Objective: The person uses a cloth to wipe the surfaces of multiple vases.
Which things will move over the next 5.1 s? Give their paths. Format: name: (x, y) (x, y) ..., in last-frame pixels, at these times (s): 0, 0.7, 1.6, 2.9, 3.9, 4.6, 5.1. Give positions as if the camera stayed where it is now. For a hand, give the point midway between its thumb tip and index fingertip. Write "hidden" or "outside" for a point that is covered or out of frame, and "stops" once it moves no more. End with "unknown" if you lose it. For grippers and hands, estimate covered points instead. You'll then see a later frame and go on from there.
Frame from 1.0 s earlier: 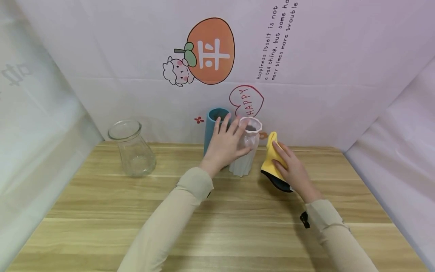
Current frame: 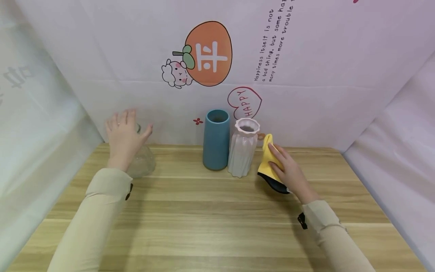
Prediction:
clear glass vase: (138, 155) (138, 155) (136, 151) (157, 155) (175, 161) (187, 165) (195, 167)
yellow and black cloth: (271, 166) (270, 166) (267, 167) (257, 176) (237, 176) (227, 170) (223, 169)
left hand: (148, 117) (137, 128) (135, 129) (161, 135) (180, 141) (193, 147) (202, 148)
right hand: (274, 154) (273, 154) (271, 157) (257, 167) (236, 168) (227, 163) (224, 161)

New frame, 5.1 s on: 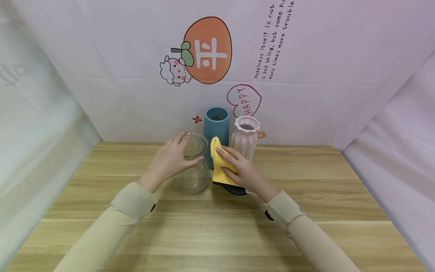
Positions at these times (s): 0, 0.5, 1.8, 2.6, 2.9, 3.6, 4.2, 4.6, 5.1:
yellow and black cloth: (223, 168) (221, 166) (216, 173) (220, 175) (217, 169) (213, 174) (215, 174) (213, 169) (217, 177)
right hand: (223, 160) (224, 156) (219, 166) (221, 169) (220, 161) (216, 169) (218, 168) (217, 161) (218, 172)

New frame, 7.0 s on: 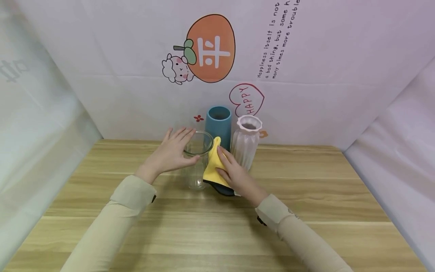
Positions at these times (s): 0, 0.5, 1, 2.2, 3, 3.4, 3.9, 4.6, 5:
yellow and black cloth: (215, 168) (217, 178) (216, 174) (215, 174) (217, 178) (213, 168) (212, 171) (216, 174) (212, 171)
right hand: (221, 158) (219, 171) (220, 167) (219, 166) (218, 172) (219, 159) (216, 161) (219, 167) (216, 162)

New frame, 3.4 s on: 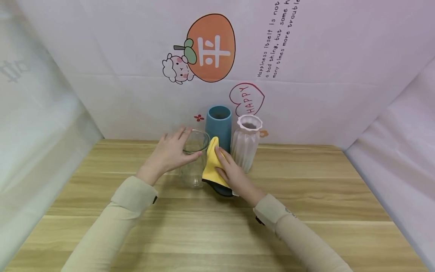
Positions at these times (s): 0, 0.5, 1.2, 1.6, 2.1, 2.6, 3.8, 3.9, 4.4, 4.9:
yellow and black cloth: (213, 168) (212, 170) (216, 174) (212, 171) (213, 178) (213, 173) (213, 173) (212, 171) (211, 171) (214, 176)
right hand: (220, 159) (216, 161) (219, 166) (216, 161) (215, 170) (218, 163) (216, 164) (216, 161) (214, 162) (216, 167)

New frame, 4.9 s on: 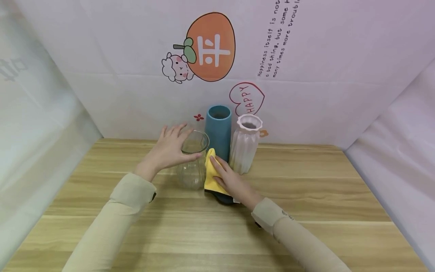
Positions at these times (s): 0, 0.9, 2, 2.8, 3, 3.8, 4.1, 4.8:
yellow and black cloth: (213, 176) (213, 177) (211, 174) (210, 169) (210, 172) (212, 167) (209, 171) (211, 169)
right hand: (216, 167) (216, 167) (214, 165) (214, 157) (212, 161) (216, 155) (214, 159) (216, 158)

